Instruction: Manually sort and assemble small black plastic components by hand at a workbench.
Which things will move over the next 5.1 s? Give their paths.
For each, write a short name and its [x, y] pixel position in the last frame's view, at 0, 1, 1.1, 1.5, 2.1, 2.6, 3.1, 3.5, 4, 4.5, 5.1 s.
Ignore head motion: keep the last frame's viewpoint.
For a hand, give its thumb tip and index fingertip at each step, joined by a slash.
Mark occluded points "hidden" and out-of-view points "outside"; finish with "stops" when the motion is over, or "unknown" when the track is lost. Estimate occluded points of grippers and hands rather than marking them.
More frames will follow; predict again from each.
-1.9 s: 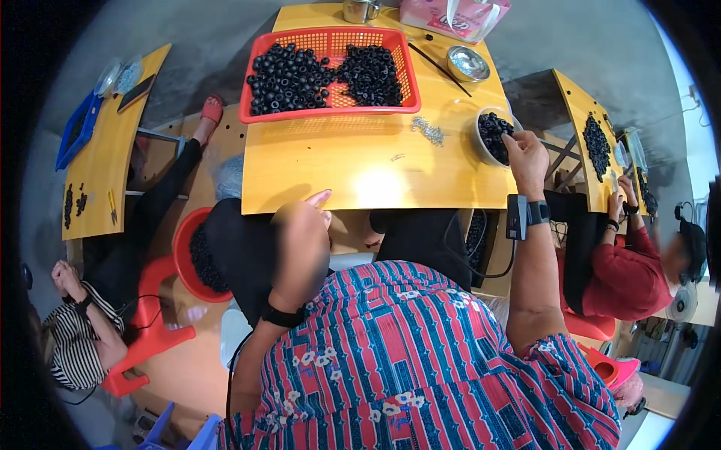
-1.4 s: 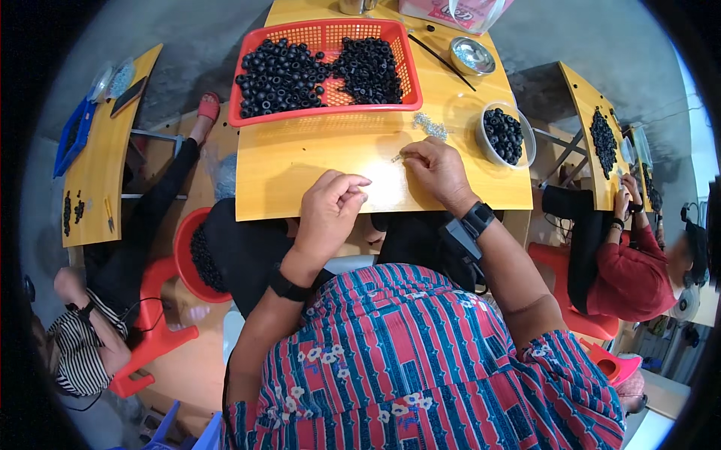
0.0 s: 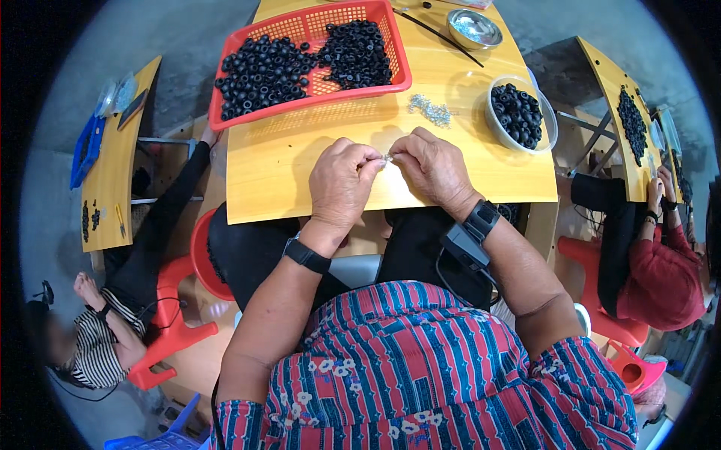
right hand: [399, 158]/[401, 154] [400, 156]/[403, 150] [400, 156]/[403, 150] [399, 156]/[402, 150] [398, 159]/[399, 149] [389, 168]/[386, 149] [388, 164]/[387, 155] stops

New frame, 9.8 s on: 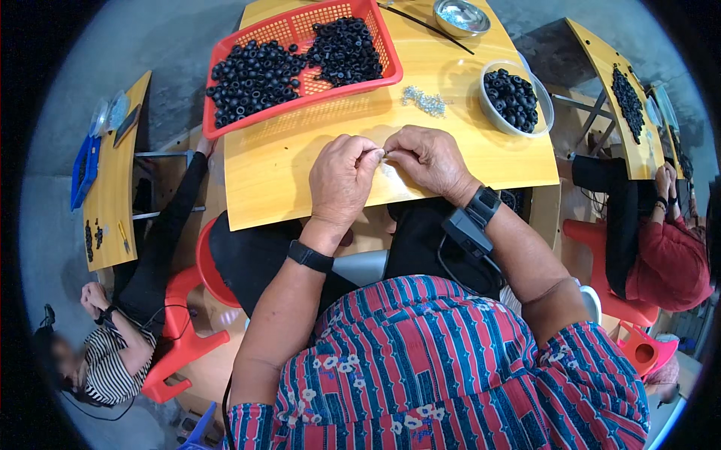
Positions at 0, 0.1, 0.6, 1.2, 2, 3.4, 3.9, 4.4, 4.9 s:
left hand: [376, 153]/[371, 152] [375, 152]/[369, 151] [376, 154]/[372, 151] [378, 155]/[372, 151] [379, 158]/[375, 155] [377, 154]/[374, 146] [378, 155]/[376, 141] stops

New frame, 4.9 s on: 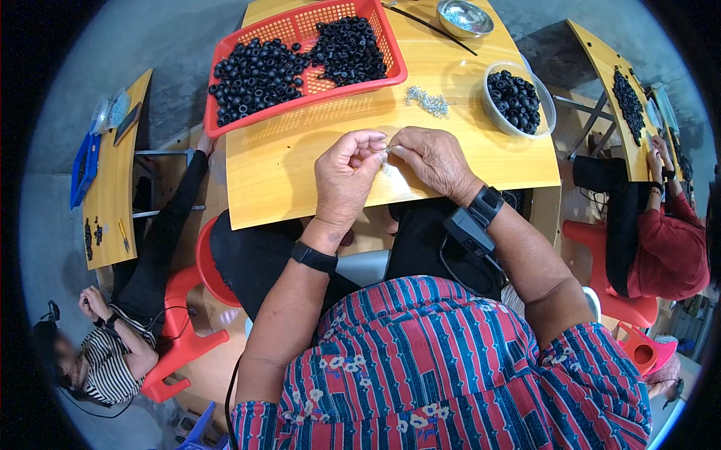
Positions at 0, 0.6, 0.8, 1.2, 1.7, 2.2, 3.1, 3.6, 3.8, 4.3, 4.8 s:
left hand: [381, 155]/[381, 137] [385, 154]/[384, 136] [385, 154]/[382, 135] [381, 153]/[381, 130] [378, 148]/[377, 123] [377, 146]/[378, 121] [380, 147]/[379, 120] [377, 147]/[382, 124] [381, 153]/[385, 126] [385, 156]/[384, 126] [379, 148]/[379, 123]

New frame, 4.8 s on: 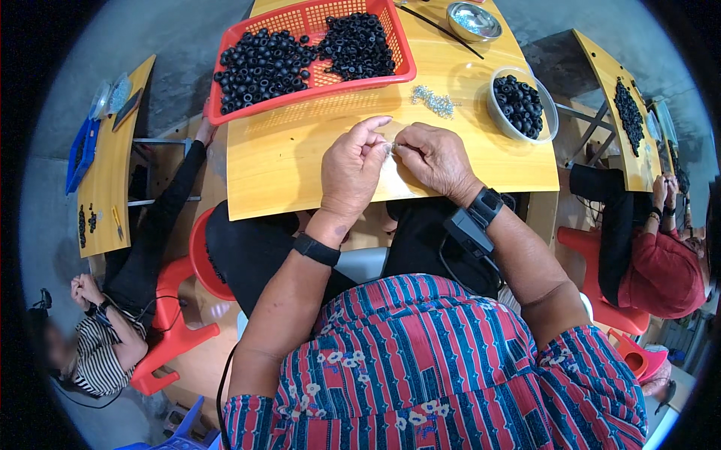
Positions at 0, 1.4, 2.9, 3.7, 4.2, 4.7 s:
left hand: [383, 145]/[385, 119] [383, 144]/[385, 120] [389, 156]/[386, 123] [388, 154]/[386, 122] [387, 152]/[389, 124] [391, 155]/[391, 139]

